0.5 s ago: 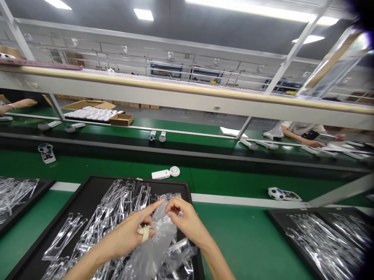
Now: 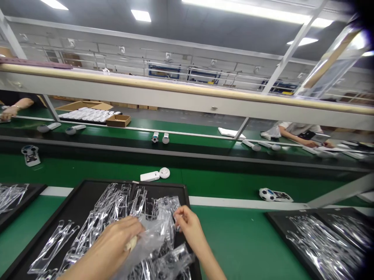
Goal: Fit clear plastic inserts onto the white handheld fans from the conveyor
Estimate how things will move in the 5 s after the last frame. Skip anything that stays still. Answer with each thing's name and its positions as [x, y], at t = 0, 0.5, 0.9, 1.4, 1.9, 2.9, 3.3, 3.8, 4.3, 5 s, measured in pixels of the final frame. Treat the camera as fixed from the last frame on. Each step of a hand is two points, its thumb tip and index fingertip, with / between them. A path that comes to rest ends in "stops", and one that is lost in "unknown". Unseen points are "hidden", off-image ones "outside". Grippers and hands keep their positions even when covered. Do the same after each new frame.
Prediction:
bunch of clear plastic bags: [142, 249] [137, 241] [133, 245] [124, 255] [128, 256] [112, 265] [103, 270] outside outside outside
small clear plastic bag: [168, 214] [164, 217] [163, 208] [153, 210] [145, 209] hidden hidden hidden hidden hidden
small clear plastic bag: [175, 261] [175, 261] [175, 261] [175, 261] [175, 261] [169, 248] [166, 240] [157, 229] [141, 258] hidden
left hand: [136, 233]/[144, 243] [123, 231]/[133, 241] [120, 238]/[128, 248] [113, 241]/[126, 247] [121, 239]/[128, 250] [118, 222]/[108, 228] [109, 228]/[100, 235] [106, 237]/[115, 209] [122, 252]/[134, 220] [101, 274]/[104, 269]
right hand: [175, 216]/[172, 214] [164, 196]/[166, 194] [173, 197]/[172, 201] [164, 197]/[162, 201] [162, 197]/[161, 201] [181, 236]/[176, 227] [173, 223]/[176, 229] [162, 209]/[170, 213] [127, 224]/[139, 230] [169, 206]/[170, 205]

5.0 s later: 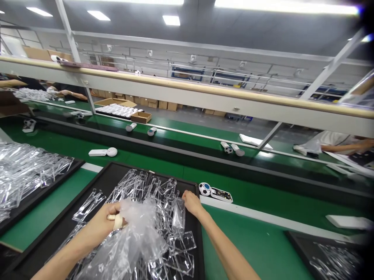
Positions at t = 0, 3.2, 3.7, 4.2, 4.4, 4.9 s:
white handheld fan with blue center: [103, 152] [111, 169] [145, 192] [159, 189] [156, 190] [149, 189]
clear plastic insert: hidden hidden [133, 191] [152, 190] [151, 188] [155, 184]
left hand: [129, 225]/[130, 223] [85, 138]/[93, 140] [130, 161]/[136, 163] [149, 163]/[154, 163] [152, 169]/[158, 173] [156, 169]/[156, 171]

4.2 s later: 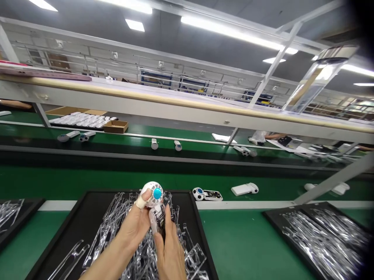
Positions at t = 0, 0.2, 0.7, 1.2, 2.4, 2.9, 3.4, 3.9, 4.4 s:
white handheld fan with blue center: [156, 208] [149, 204] [153, 195] [142, 169] [42, 169] stops
white soccer-ball handheld fan: [207, 194] [207, 194] [207, 194] [207, 194] [198, 194] [174, 169] [149, 184] [165, 196] [164, 193]
clear plastic insert: [160, 221] [157, 219] [157, 208] [137, 177] hidden hidden hidden hidden hidden
clear plastic insert: hidden hidden hidden [167, 197] hidden hidden hidden [167, 206] [168, 202]
left hand: [150, 189]/[155, 187] [156, 197]/[160, 197] [156, 192]/[154, 192] [145, 163]/[138, 163] [191, 199]/[188, 190] [171, 173]/[168, 161] [151, 173]/[149, 168] [166, 181]/[163, 183] [167, 187]/[169, 189]
right hand: [161, 227]/[170, 206] [157, 224]/[163, 203] [170, 195]/[161, 206] [168, 201]/[170, 198] unknown

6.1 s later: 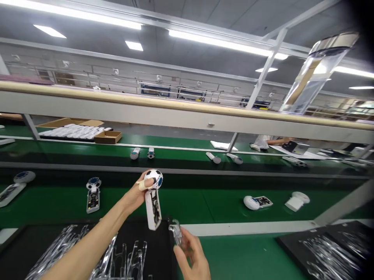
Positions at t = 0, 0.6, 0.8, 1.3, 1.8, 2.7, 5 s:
white soccer-ball handheld fan: [153, 198] [122, 236] [116, 240] [115, 248] [142, 199] [75, 192] [75, 192]
clear plastic insert: [176, 234] [137, 245] [136, 254] [142, 242] [150, 203] hidden hidden
left hand: [154, 178]/[157, 173] [116, 207]/[137, 195] [137, 228]/[145, 220] [137, 241]/[133, 226] [65, 233]/[66, 224] outside unknown
right hand: [180, 242]/[178, 230] [136, 253]/[148, 221] [136, 259]/[144, 225] [160, 216]/[148, 237] [153, 195]/[156, 194] outside [136, 183]/[138, 176]

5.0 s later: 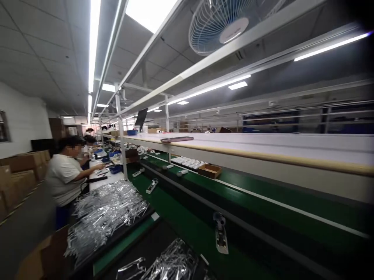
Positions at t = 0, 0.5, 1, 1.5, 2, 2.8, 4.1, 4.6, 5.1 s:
white handheld fan with blue center: hidden hidden outside outside outside [251, 272] [205, 240] stops

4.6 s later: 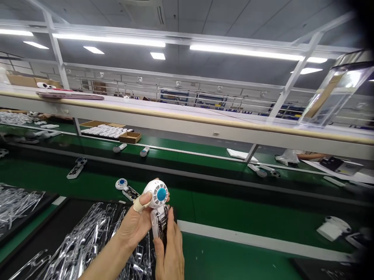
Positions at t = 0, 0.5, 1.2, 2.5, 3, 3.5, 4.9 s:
white handheld fan with blue center: [158, 208] [154, 235] [183, 195] hidden hidden hidden [119, 183]
clear plastic insert: [161, 224] [171, 247] [187, 201] hidden hidden hidden hidden
left hand: [151, 191]/[158, 183] [165, 229]/[163, 220] [125, 223]/[118, 213] unknown
right hand: [160, 231]/[172, 209] [186, 227]/[173, 233] [190, 193]/[191, 194] unknown

